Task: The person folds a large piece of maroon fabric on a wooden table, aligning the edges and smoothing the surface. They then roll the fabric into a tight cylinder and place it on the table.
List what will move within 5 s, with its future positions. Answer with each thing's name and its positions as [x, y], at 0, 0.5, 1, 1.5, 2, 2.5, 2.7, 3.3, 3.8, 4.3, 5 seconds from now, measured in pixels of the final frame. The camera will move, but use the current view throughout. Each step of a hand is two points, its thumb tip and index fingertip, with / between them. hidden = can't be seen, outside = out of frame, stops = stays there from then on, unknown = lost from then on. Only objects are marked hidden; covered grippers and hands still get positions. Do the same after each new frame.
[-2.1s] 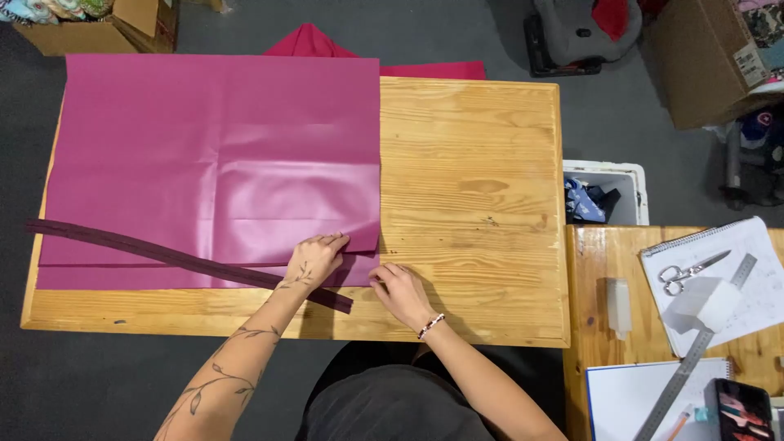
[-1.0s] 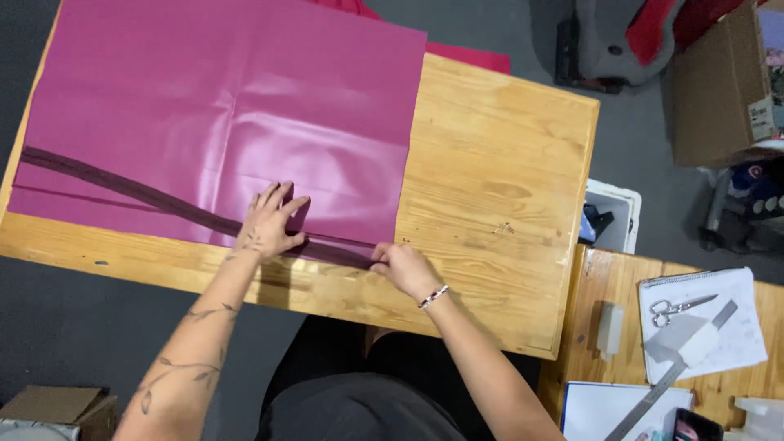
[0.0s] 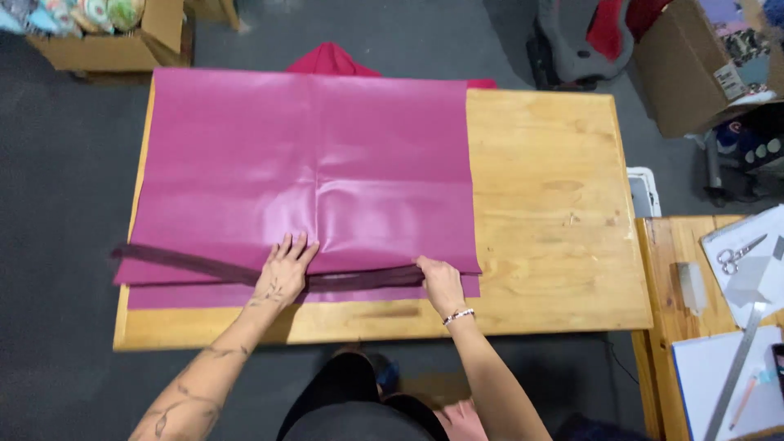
maroon fabric sheet: [306, 190] [323, 297] [328, 420] [371, 278] [363, 244] [364, 240] [371, 238] [361, 246] [357, 242] [361, 230] [364, 235]
long dark maroon zipper: [276, 278] [289, 392] outside [368, 224] [372, 169] [370, 175] [364, 177] [337, 223] [320, 241] [337, 245] [384, 233]
left hand: [297, 269]/[317, 245] [307, 390]/[318, 379] outside [347, 226]/[343, 214] [358, 165]/[355, 155] [327, 164]/[322, 150] [307, 164]/[308, 150] [265, 218]/[264, 196] [238, 255]/[244, 209] [283, 206]/[267, 194] [376, 229]/[363, 203]
right hand: [431, 279]/[419, 268] [456, 393]/[444, 374] outside [482, 214]/[494, 202] [473, 156]/[480, 148] [460, 166]/[469, 155] [472, 169]/[461, 158] [474, 252]/[456, 235] [463, 271]/[462, 263] [486, 196]/[481, 207] [506, 163]/[519, 169]

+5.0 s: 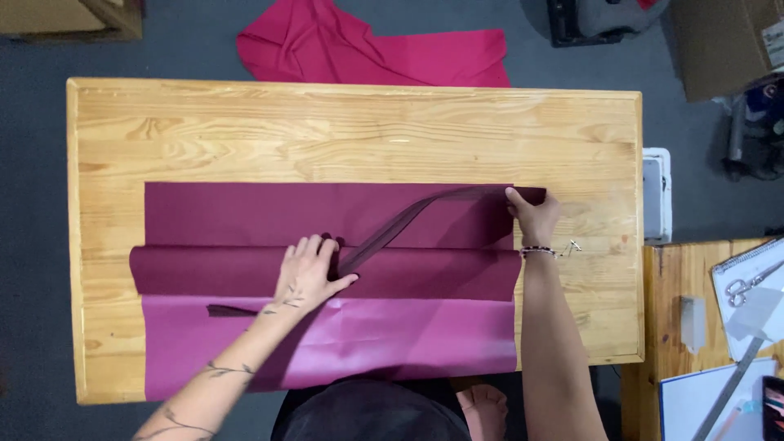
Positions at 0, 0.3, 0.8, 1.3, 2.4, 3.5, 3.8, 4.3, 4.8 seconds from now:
long dark maroon zipper: [368, 249] [358, 222] [359, 192] [370, 191] [333, 188] stops
left hand: [351, 281]/[336, 250] [310, 241]/[312, 236] [179, 195]/[177, 200] [240, 206]/[197, 189] [232, 209]/[185, 183] unknown
right hand: [504, 187]/[518, 193] [513, 192]/[522, 196] [517, 189]/[528, 191] [413, 216]/[422, 191] [412, 221]/[423, 193] [664, 294]/[704, 299] [673, 309]/[713, 310] [552, 246]/[567, 248] [552, 243]/[555, 244]

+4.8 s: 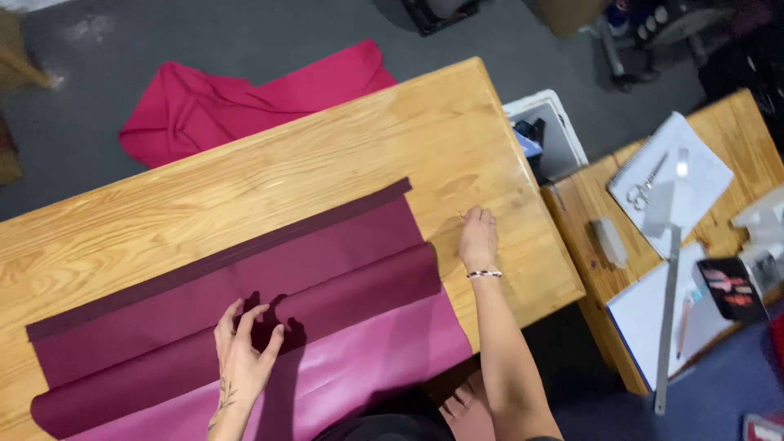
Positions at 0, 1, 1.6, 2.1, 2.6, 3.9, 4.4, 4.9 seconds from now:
maroon fabric sheet: [257, 331] [206, 359] [129, 391] [127, 384] [138, 386] [132, 379] [121, 383] [117, 380]
long dark maroon zipper: [220, 260] [257, 252] [200, 264] [196, 263] [191, 264] [138, 271] [100, 281] [55, 288]
bunch of sewing pins: [469, 216] [288, 185] stops
sewing pin: hidden hidden [38, 330] [57, 325] [69, 323] [61, 322] [61, 323] [44, 328]
left hand: [278, 329]/[265, 308] [37, 336]/[21, 339] [31, 340]/[17, 340] [32, 338]/[20, 339] [34, 336]/[22, 342] [37, 334]/[38, 331] [28, 334]/[28, 330] [33, 334]/[41, 332]
right hand: [464, 217]/[466, 217] [282, 188]/[283, 176] [35, 329]/[36, 325] [56, 323]/[60, 321] [71, 321]/[74, 321] [55, 321]/[65, 320] [54, 323]/[64, 322] [33, 327]/[44, 315]

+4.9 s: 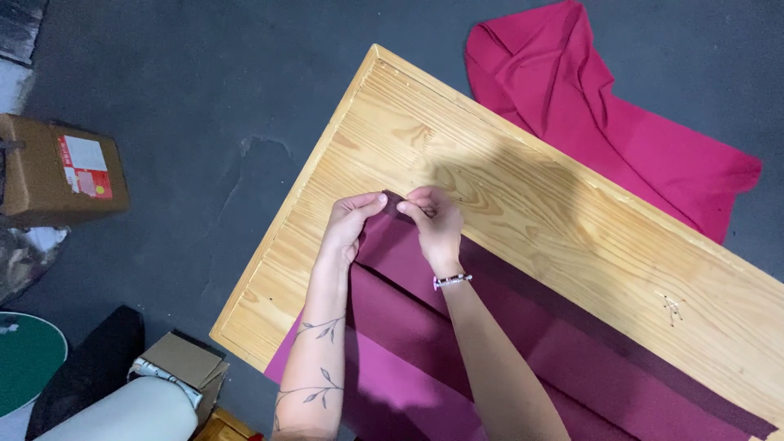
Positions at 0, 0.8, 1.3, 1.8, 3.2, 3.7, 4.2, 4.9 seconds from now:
maroon fabric sheet: [441, 349] [541, 421] [541, 421] [541, 421] [541, 421] [530, 412] [528, 413] [509, 400]
long dark maroon zipper: [576, 318] [668, 371] [668, 371] [668, 371] [668, 371] [602, 333] [592, 328] [552, 302]
sewing pin: hidden hidden [668, 323] [496, 267] [498, 265] [494, 265] [496, 268] [490, 259]
left hand: [386, 198]/[385, 196] [444, 234]/[400, 197] [469, 256]/[405, 199] [474, 258]/[408, 198] [473, 256]/[444, 204] [474, 261]/[474, 250] [489, 258]/[494, 261] [479, 245]/[489, 239]
right hand: [399, 202]/[408, 197] [662, 330]/[679, 331] [660, 329]/[672, 326] [504, 274]/[505, 271] [502, 271]/[501, 267] [500, 271]/[498, 266] [501, 269]/[500, 269] [594, 293]/[610, 295]

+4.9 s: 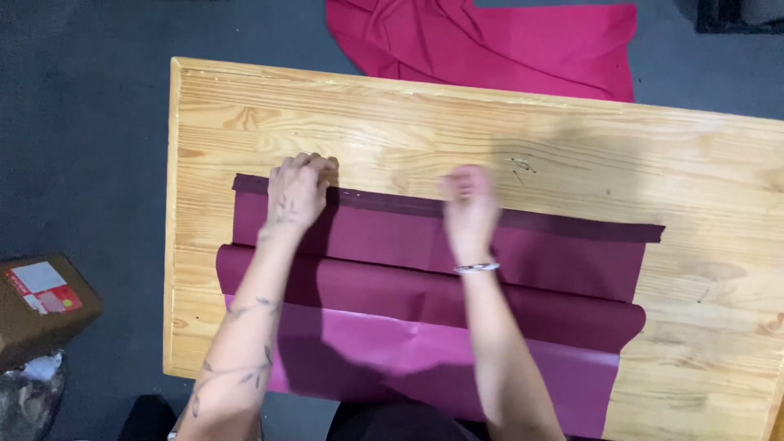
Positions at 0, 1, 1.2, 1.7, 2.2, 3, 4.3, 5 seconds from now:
maroon fabric sheet: [429, 306] [429, 306] [429, 306] [429, 306] [429, 306] [429, 306] [439, 307] [447, 310]
long dark maroon zipper: [441, 208] [441, 208] [441, 208] [441, 208] [441, 208] [441, 208] [456, 212] [460, 214]
sewing pin: hidden hidden [533, 174] [556, 201] [496, 210] stops
left hand: [334, 184]/[341, 176] [486, 259]/[481, 221] [501, 263]/[491, 223] [501, 264]/[491, 220] [444, 217]/[429, 184] [410, 205]/[364, 177] [485, 210]/[483, 212] [486, 211]/[496, 212]
right hand: [440, 180]/[452, 175] [530, 182]/[547, 173] [531, 182]/[539, 172] [553, 204]/[554, 202] [505, 217]/[502, 211] stops

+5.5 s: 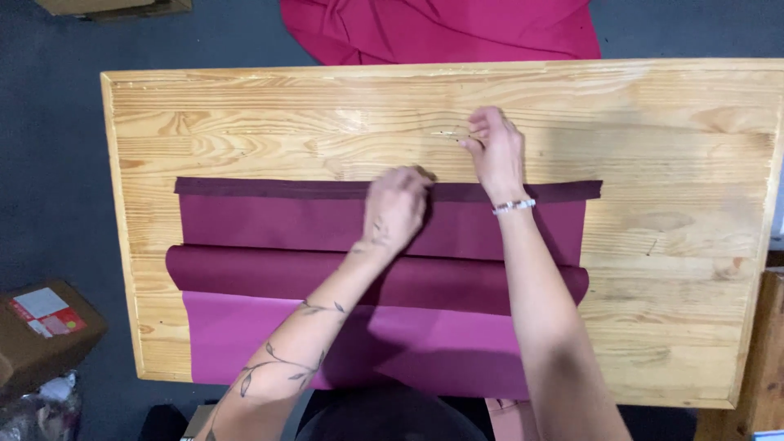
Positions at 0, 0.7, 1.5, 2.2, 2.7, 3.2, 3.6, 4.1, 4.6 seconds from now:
left hand: [424, 193]/[430, 184] [538, 242]/[539, 197] [503, 240]/[493, 192] [538, 238]/[541, 193] [536, 241]/[541, 191] [536, 243]/[544, 190] [538, 242]/[547, 190] [540, 241]/[548, 189] [533, 185]/[522, 180]
right hand: [462, 143]/[471, 123] [562, 205]/[559, 204] [571, 206]/[567, 205] [581, 200]/[578, 198] [565, 187]/[562, 184] [562, 193]/[562, 187] [569, 190]/[568, 183] [563, 195]/[563, 188] [565, 194]/[563, 188]

